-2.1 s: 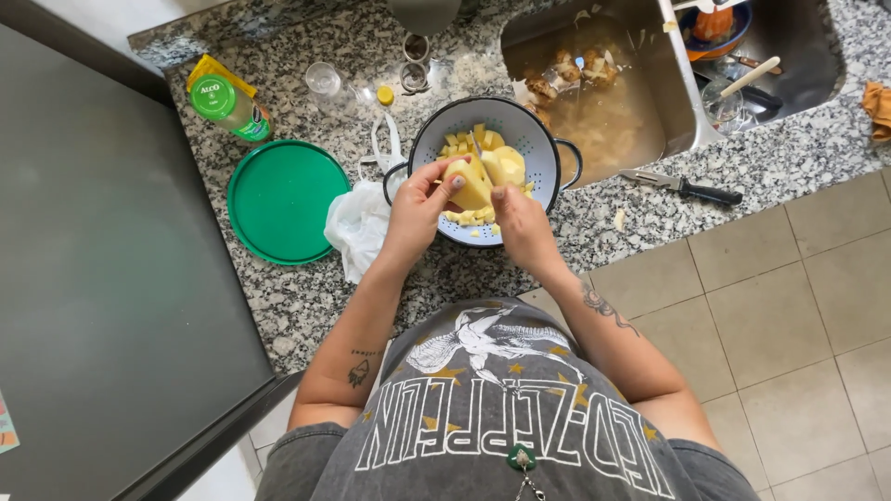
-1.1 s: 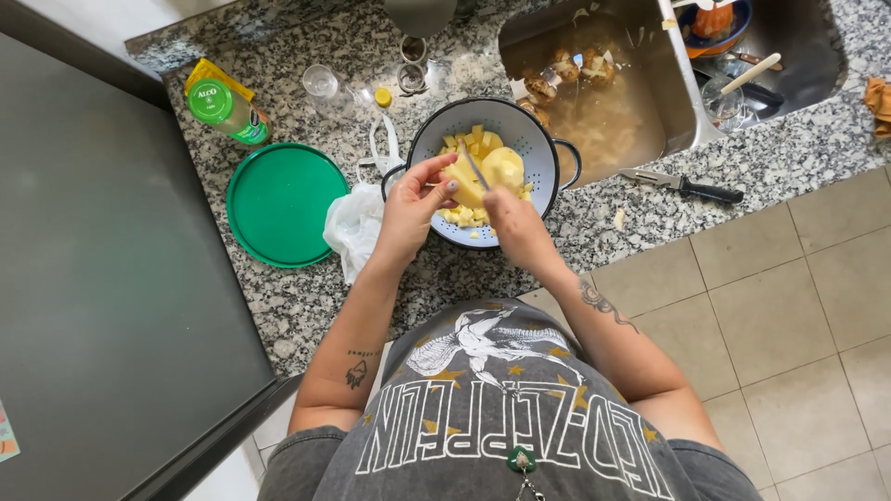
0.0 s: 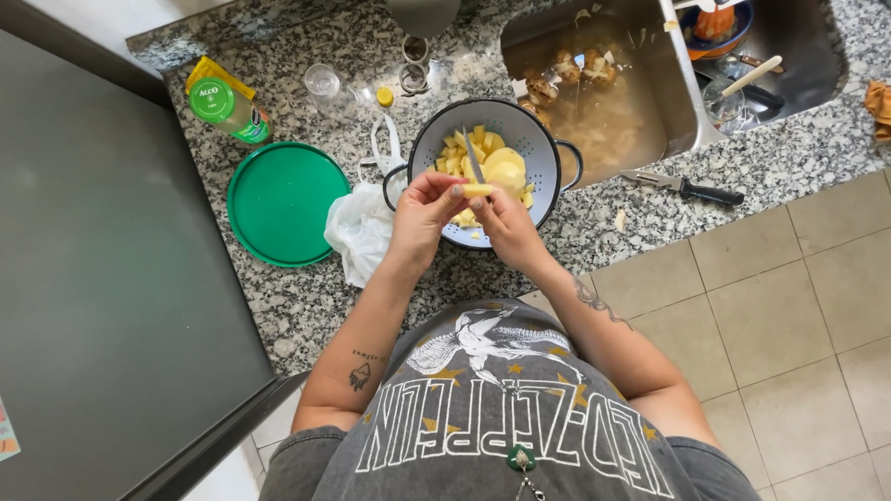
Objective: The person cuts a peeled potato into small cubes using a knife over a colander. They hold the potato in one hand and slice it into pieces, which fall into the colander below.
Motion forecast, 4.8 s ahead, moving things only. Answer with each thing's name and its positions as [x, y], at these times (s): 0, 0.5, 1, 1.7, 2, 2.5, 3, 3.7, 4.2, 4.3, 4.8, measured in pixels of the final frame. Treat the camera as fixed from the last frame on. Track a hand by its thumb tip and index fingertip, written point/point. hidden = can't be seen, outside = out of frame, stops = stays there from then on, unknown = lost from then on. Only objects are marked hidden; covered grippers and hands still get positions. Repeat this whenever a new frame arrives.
small kitchen knife: [476, 167] [477, 167] [505, 193] [511, 158] [523, 140] [497, 162] [488, 160] [474, 165] [537, 185] [535, 151] [490, 154]
left hand: [463, 184]/[459, 179] [475, 192]/[467, 182] [468, 168]/[464, 165] [471, 187]/[464, 181] [464, 194]/[456, 189] [472, 194]/[467, 187] [479, 196]/[472, 190] [478, 188]/[479, 182] [464, 186]/[468, 175] [463, 185]/[465, 170] [482, 192]/[484, 175]
right hand: [469, 193]/[470, 208] [483, 181]/[482, 222] [516, 176]/[501, 217] [503, 177]/[505, 199] [521, 156]/[523, 184] [505, 176]/[495, 219] [496, 179]/[492, 215] [491, 174]/[488, 216] [553, 152]/[523, 200] [548, 156]/[526, 196] [491, 172]/[490, 203]

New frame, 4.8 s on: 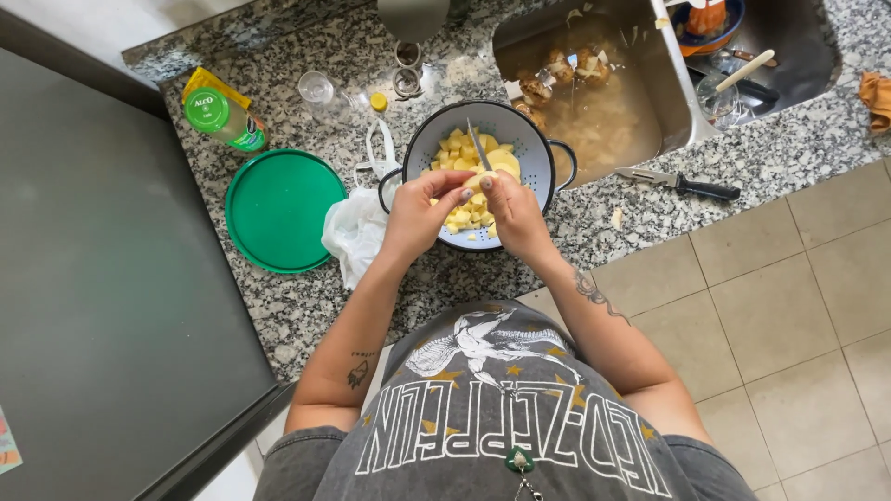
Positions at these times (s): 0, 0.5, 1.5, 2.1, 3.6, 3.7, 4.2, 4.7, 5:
small kitchen knife: [482, 154] [473, 155] [509, 147] [503, 163] [548, 169] [547, 165] [492, 143] [473, 160] [500, 162]
potato strip: hidden hidden hidden hidden hidden hidden [497, 165] [484, 171] [475, 171]
left hand: [474, 192]/[476, 175] [470, 187]/[476, 171] [466, 159]/[466, 159] [474, 183]/[470, 174] [463, 160]/[460, 162] [471, 170]/[465, 160] [489, 167]/[487, 164] [479, 172]/[478, 172] [468, 173]/[466, 161]
right hand: [483, 172]/[484, 203] [478, 176]/[482, 202] [487, 190]/[509, 192] [515, 166]/[502, 203] [576, 143]/[534, 192] [570, 145]/[530, 193] [495, 176]/[502, 195] [480, 180]/[495, 212] [517, 165]/[501, 199]

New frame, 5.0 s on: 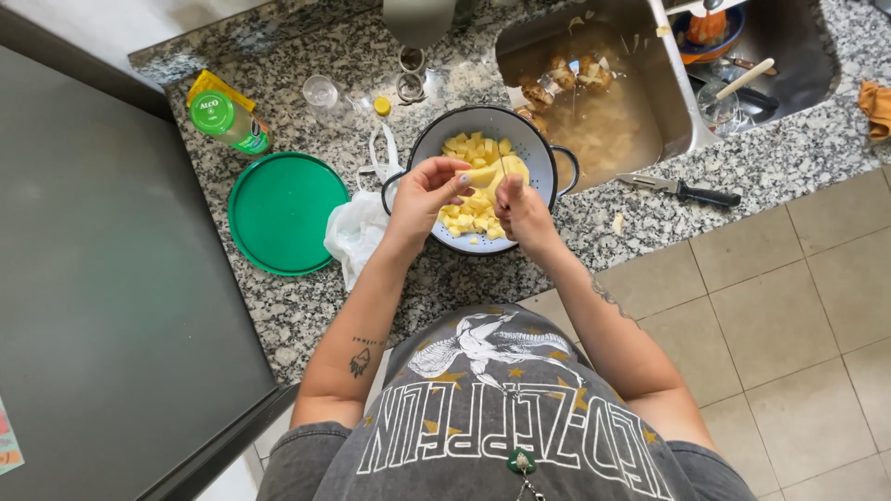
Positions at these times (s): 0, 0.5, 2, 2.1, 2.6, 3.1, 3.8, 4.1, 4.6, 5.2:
small kitchen knife: [503, 167] [489, 167] [540, 182] [543, 176] [492, 160] [481, 164] [493, 164] [467, 161] [550, 177] [559, 185]
rounded potato end slice: [511, 171] [511, 171] [511, 171] [511, 171] [511, 171] [511, 171] [511, 171] [511, 171] [511, 171] [517, 201]
left hand: [471, 178]/[468, 165] [475, 189]/[468, 177] [474, 186]/[474, 176] [484, 184]/[481, 170] [483, 191]/[484, 179] [480, 193]/[480, 186] [477, 188]/[479, 182] [474, 184]/[473, 183] [456, 184]/[466, 173] [502, 220]/[506, 185]
right hand: [519, 169]/[503, 204] [506, 172]/[494, 213] [551, 151]/[523, 195] [552, 155]/[529, 193] [501, 171]/[501, 210] [489, 178]/[486, 213] [510, 165]/[497, 204] [481, 172]/[485, 209] [572, 145]/[530, 196] [579, 156]/[539, 199]

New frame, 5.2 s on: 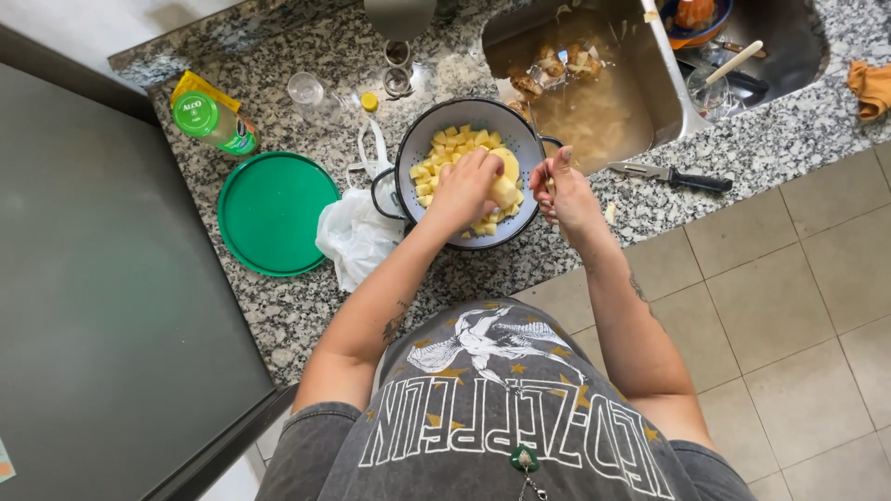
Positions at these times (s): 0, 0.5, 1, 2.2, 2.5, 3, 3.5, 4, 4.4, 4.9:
small kitchen knife: [548, 174] [499, 156] [471, 156] [451, 170] [451, 171] [444, 161] [443, 178] [494, 161] [475, 154] [469, 154]
rounded potato end slice: [501, 189] [491, 177] [463, 182] [453, 179] [447, 182] [445, 183] [441, 176] [444, 168] [449, 184] [450, 190]
left hand: [493, 212]/[497, 176] [489, 185]/[485, 165] [477, 183]/[475, 167] [461, 181]/[459, 173] [462, 180]/[459, 170] [458, 182]/[450, 163] [454, 182]/[456, 160] [453, 166]/[454, 160] [465, 188]/[459, 172] [470, 187]/[466, 176]
right hand: [567, 144]/[528, 188] [494, 195]/[511, 205] [478, 192]/[483, 199] [461, 195]/[477, 208] [464, 192]/[472, 215] [454, 191]/[474, 207] [457, 190]/[467, 224] [507, 151]/[495, 193] [478, 169]/[483, 198] [474, 167]/[474, 202]

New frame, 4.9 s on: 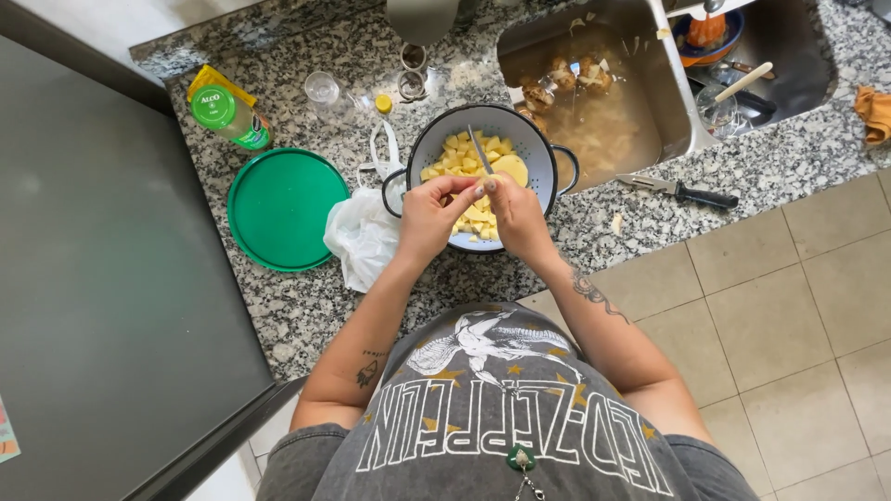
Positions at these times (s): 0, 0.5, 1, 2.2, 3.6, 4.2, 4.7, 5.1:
small kitchen knife: [483, 159] [475, 163] [484, 162] [483, 166] [543, 153] [487, 176] [477, 168] [487, 169]
left hand: [483, 191]/[480, 180] [480, 187]/[482, 179] [459, 174]/[454, 145] [477, 195]/[472, 185] [491, 209]/[476, 204] [479, 198]/[477, 186] stops
right hand: [488, 172]/[485, 206] [481, 180]/[483, 204] [475, 187]/[484, 204] [484, 184]/[487, 217] [553, 165]/[535, 197] [499, 174]/[502, 219] [489, 179]/[490, 221] [496, 181]/[496, 219]

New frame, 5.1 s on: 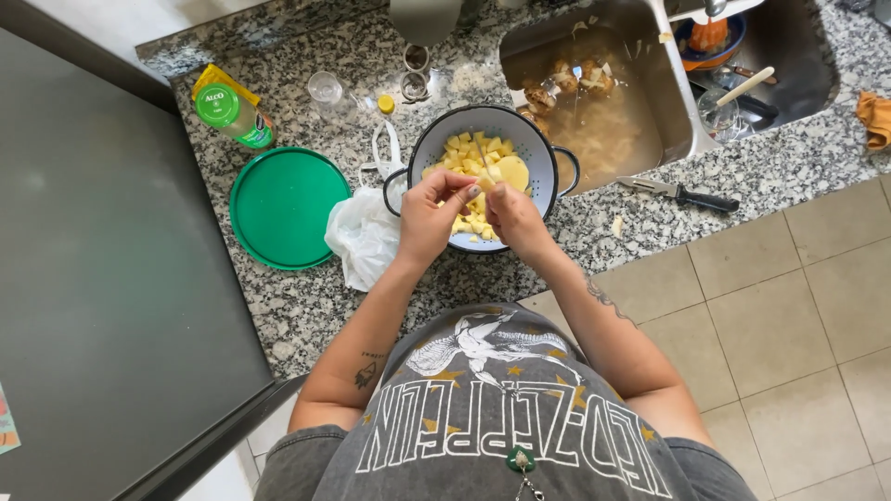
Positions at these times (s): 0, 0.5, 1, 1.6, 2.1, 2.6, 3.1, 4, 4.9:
small kitchen knife: [487, 167] [483, 183] [514, 181] [473, 159] [472, 160] [475, 162] [507, 182] [554, 172] [561, 173]
left hand: [479, 188]/[476, 182] [478, 179]/[469, 175] [476, 198]/[473, 186] [475, 190]/[473, 174] [477, 191]/[475, 177] [483, 190]/[466, 173] [457, 167]/[459, 154] [478, 203]/[483, 188] [500, 197]/[507, 176]
right hand: [497, 179]/[496, 217] [496, 164]/[503, 207] [514, 164]/[521, 196] [478, 176]/[485, 216] [485, 175]/[489, 213] [489, 176]/[488, 212] [521, 151]/[506, 203] [563, 153]/[537, 193] [574, 152]/[548, 190]

